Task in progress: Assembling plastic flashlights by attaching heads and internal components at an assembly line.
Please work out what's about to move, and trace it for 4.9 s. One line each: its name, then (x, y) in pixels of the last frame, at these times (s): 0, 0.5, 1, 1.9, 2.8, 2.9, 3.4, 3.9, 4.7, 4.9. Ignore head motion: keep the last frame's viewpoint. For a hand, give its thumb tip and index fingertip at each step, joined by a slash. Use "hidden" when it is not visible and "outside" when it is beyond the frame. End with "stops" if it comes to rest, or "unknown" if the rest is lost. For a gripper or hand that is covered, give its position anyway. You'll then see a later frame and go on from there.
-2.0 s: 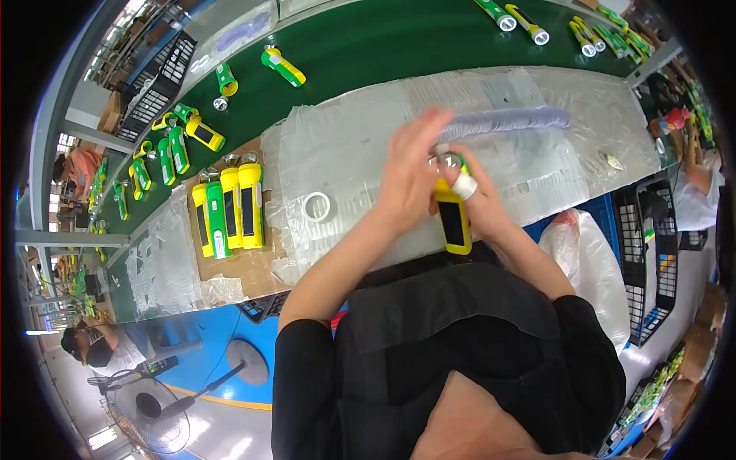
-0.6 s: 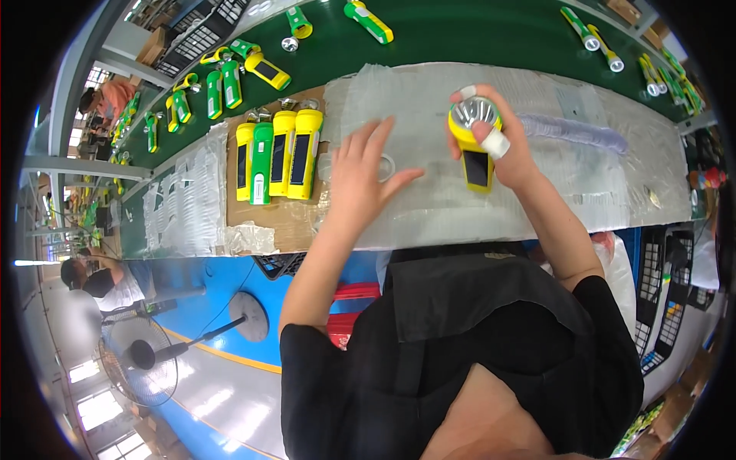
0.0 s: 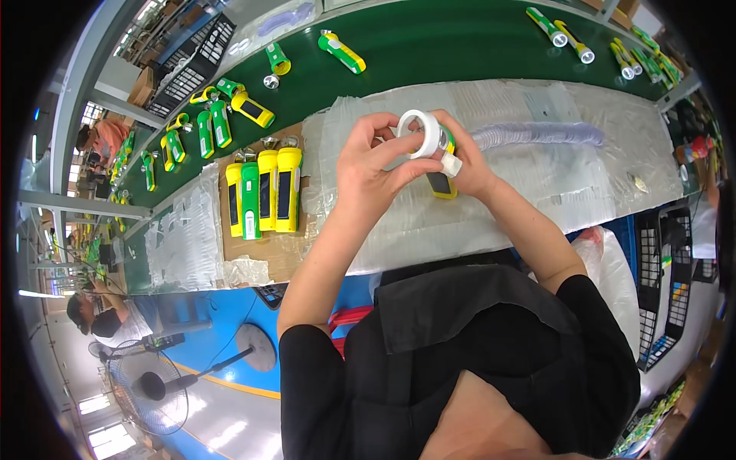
yellow and green flashlight: (440, 167) (448, 162) (461, 162) (465, 164) (462, 140) (463, 141) (463, 148) (459, 142) (467, 174) (444, 81)
white plastic ring: (417, 135) (456, 133) (472, 135) (475, 146) (472, 120) (472, 116) (479, 117) (469, 105) (523, 157) hidden
left hand: (436, 170)/(419, 136) (458, 175)/(454, 135) (482, 166)/(471, 137) (489, 160)/(482, 135) (483, 136)/(474, 112) (485, 146)/(473, 119) (491, 152)/(478, 124) (484, 146)/(467, 114) (508, 151)/(524, 131) (500, 47)/(496, 41)
right hand: (421, 154)/(417, 120) (476, 152)/(465, 109) (508, 144)/(482, 127) (475, 153)/(475, 120) (468, 122)/(483, 96) (479, 130)/(480, 98) (478, 130)/(489, 97) (458, 123)/(490, 100) (472, 235)/(472, 213) (551, 220)/(566, 204)

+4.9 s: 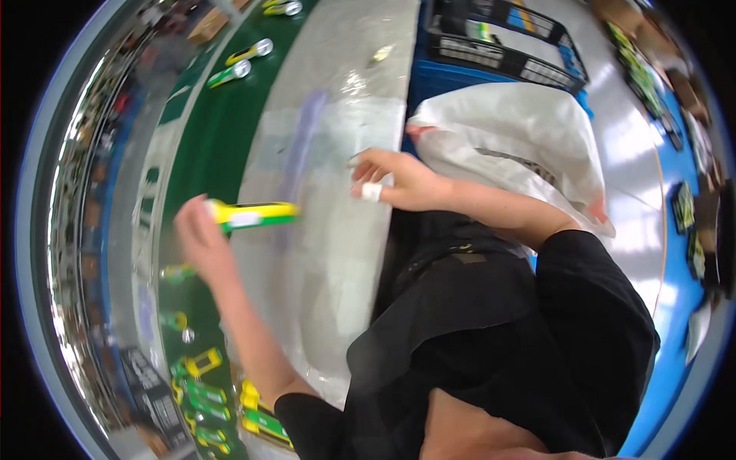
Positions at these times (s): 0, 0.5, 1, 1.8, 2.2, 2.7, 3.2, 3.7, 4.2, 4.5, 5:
yellow and green flashlight: (250, 215) (240, 94) stops
bunch of white plastic rings: hidden hidden hidden (500, 195) (502, 201) (499, 194) (497, 197) (495, 197) (516, 164) (532, 159) (445, 107)
left hand: (202, 204)/(201, 198) (389, 91)/(384, 81) (496, 171)/(489, 144) (487, 210)/(493, 183) (489, 218)/(500, 191) (488, 212)/(493, 183) (492, 211)/(495, 181) (498, 205)/(494, 179) (509, 167)/(510, 138) (524, 167)/(519, 133) (443, 139)/(423, 88)
right hand: (366, 192)/(359, 167) (530, 183)/(531, 181) (522, 156)/(529, 145) (512, 193)/(514, 185) (506, 196)/(507, 189) (500, 190)/(499, 188) (496, 195)/(492, 190) (496, 197)/(493, 189) (517, 159)/(509, 146) (534, 154)/(521, 139) (444, 122)/(421, 97)

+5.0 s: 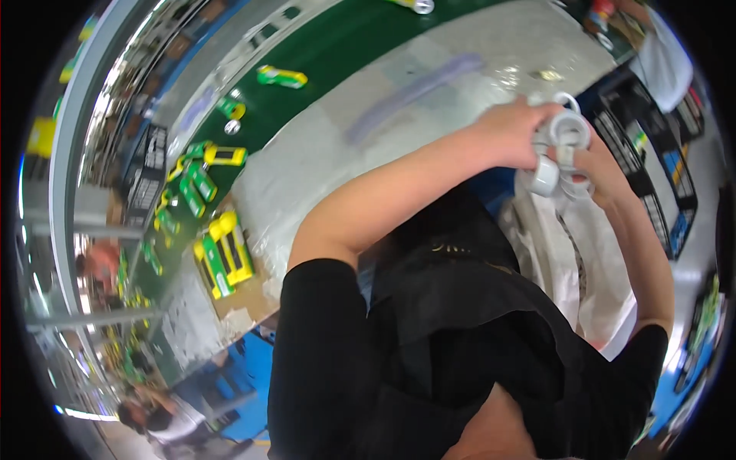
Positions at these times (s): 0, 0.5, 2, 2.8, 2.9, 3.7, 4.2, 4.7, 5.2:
bunch of white plastic rings: (560, 147) (280, 182) (283, 207) (292, 202) (290, 201) (299, 214) stops
yellow and green flashlight: hidden hidden hidden hidden hidden hidden (562, 17) (575, 35) (589, 46)
yellow and green flashlight body: (283, 77) (283, 77) (283, 77) (283, 77) (283, 77) (294, 66) (299, 61) (299, 61) (301, 67)
left hand: (539, 166)/(556, 117) (278, 200)/(250, 166) (241, 173)/(238, 163) (284, 201)/(259, 168) (285, 202)/(261, 172) (255, 195)/(245, 184) (264, 152)/(269, 142) (263, 147)/(264, 143) (319, 57)/(308, 57)
right hand: (550, 153)/(549, 122) (262, 197)/(260, 167) (276, 211)/(262, 211) (280, 196)/(255, 195) (281, 196)/(255, 196) (307, 75)/(309, 54) (453, 16)/outside (583, 45)/(585, 27) (584, 48)/(583, 31)

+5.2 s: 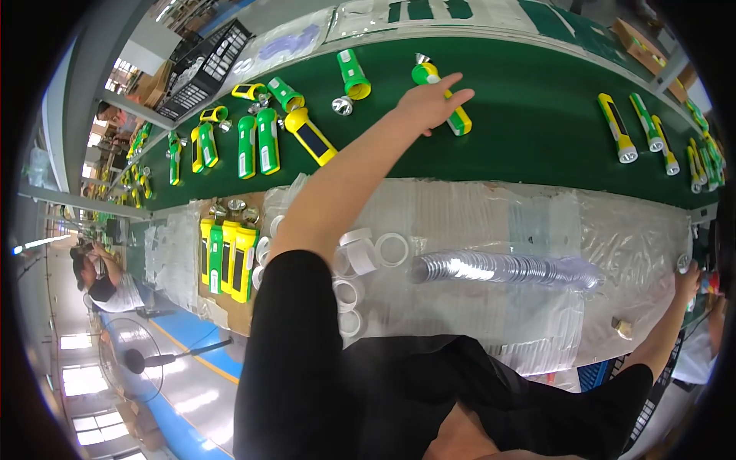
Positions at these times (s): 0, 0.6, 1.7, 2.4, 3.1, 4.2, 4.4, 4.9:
yellow and green flashlight: (687, 276) (680, 217) (291, 157) (204, 269) (201, 250) (278, 370) (313, 380) (364, 375)
white plastic ring: hidden hidden (336, 129) (218, 212) (231, 204) (347, 289) (376, 306) (401, 318)
yellow and green flashlight body: (443, 98) (214, 210) (195, 252) (195, 252) hidden hidden hidden hidden
pair of green flashlight bodies: (258, 144) (258, 144) (253, 146) (178, 247) (161, 249) hidden hidden hidden
yellow and green flashlight body: (311, 137) (311, 137) (325, 135) (222, 223) (232, 242) stops
pair of yellow and green flashlight bodies: (204, 147) (204, 147) (204, 147) (204, 147) (214, 144) (203, 253) stops
left hand: (472, 100)/(457, 81) (227, 218)/(200, 194) (289, 154)/(272, 148) (202, 244)/(192, 233) (239, 141)/(218, 143) (206, 248)/(192, 236) (212, 249)/(195, 231) (402, 363)/(406, 320)
right hand: (683, 269)/(695, 257) (708, 217)/(704, 197) (347, 157)/(351, 114) (216, 239)/(225, 229) (222, 236)/(233, 220) (319, 315)/(327, 282) (344, 326)/(350, 298) (391, 330)/(391, 291)

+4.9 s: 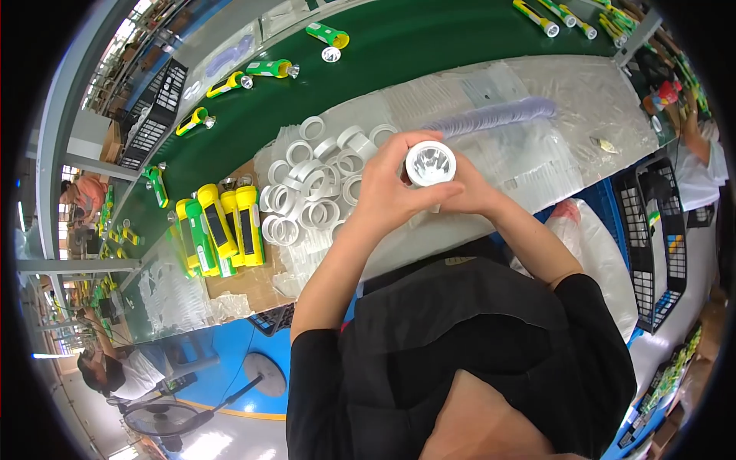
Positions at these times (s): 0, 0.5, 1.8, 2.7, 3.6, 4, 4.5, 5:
yellow and green flashlight: (432, 175) (443, 185) (423, 160) (431, 175) (430, 187) (432, 189) (442, 181) (465, 188)
white plastic ring: (430, 163) (433, 150) (407, 145) (417, 125) (420, 174) (424, 178) (427, 172) (427, 178)
left hand: (454, 190)/(438, 141) (468, 166)/(430, 136) (423, 176)/(408, 129) (421, 155)/(397, 129) (449, 203)/(449, 152) (455, 190)/(451, 162) (455, 178)/(437, 143) (440, 154)/(436, 153)
right hand: (424, 199)/(409, 159) (430, 219)/(418, 200) (418, 185)/(428, 156) (444, 148)/(410, 170) (429, 222)/(410, 182) (425, 217)/(413, 181) (440, 200)/(432, 170) (469, 206)/(470, 176)

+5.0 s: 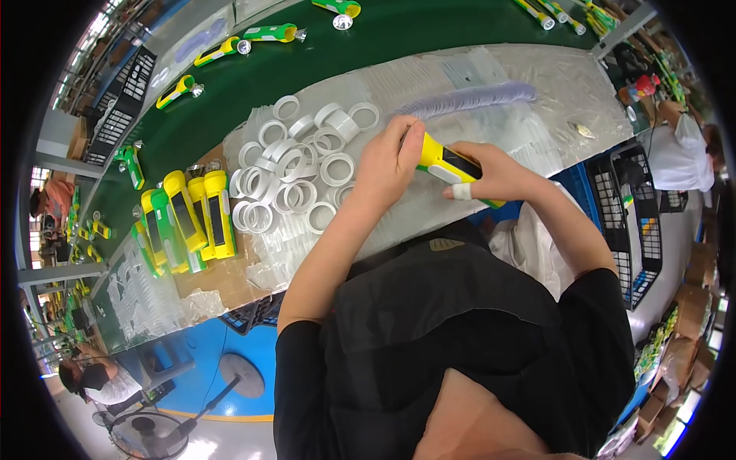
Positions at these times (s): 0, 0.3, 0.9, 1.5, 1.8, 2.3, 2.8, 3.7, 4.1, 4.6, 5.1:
yellow and green flashlight: (449, 164) (448, 167) (486, 152) (492, 163) (496, 178) (467, 178) (449, 189) (463, 176) (459, 171) (453, 180) (444, 190)
white plastic ring: (413, 152) (411, 156) (408, 163) (410, 158) (410, 156) (399, 158) (399, 158) (399, 158) (399, 158) hidden hidden
left hand: (424, 128)/(418, 129) (417, 128)/(421, 152) (387, 129)/(410, 142) (387, 124)/(420, 141) (389, 127)/(420, 140) (387, 118)/(395, 106) (416, 130)/(432, 127) (397, 137)/(393, 109) (401, 129)/(393, 100) (434, 158)/(442, 130) (425, 161)/(442, 138)
right hand: (452, 182)/(451, 153) (472, 186)/(463, 154) (487, 178)/(495, 137) (493, 184)/(494, 151) (484, 188)/(474, 166) (483, 173)/(433, 153) (437, 211)/(430, 165) (470, 153)/(441, 137) (464, 144)/(433, 130) (442, 157)/(424, 142) (435, 168)/(416, 150)

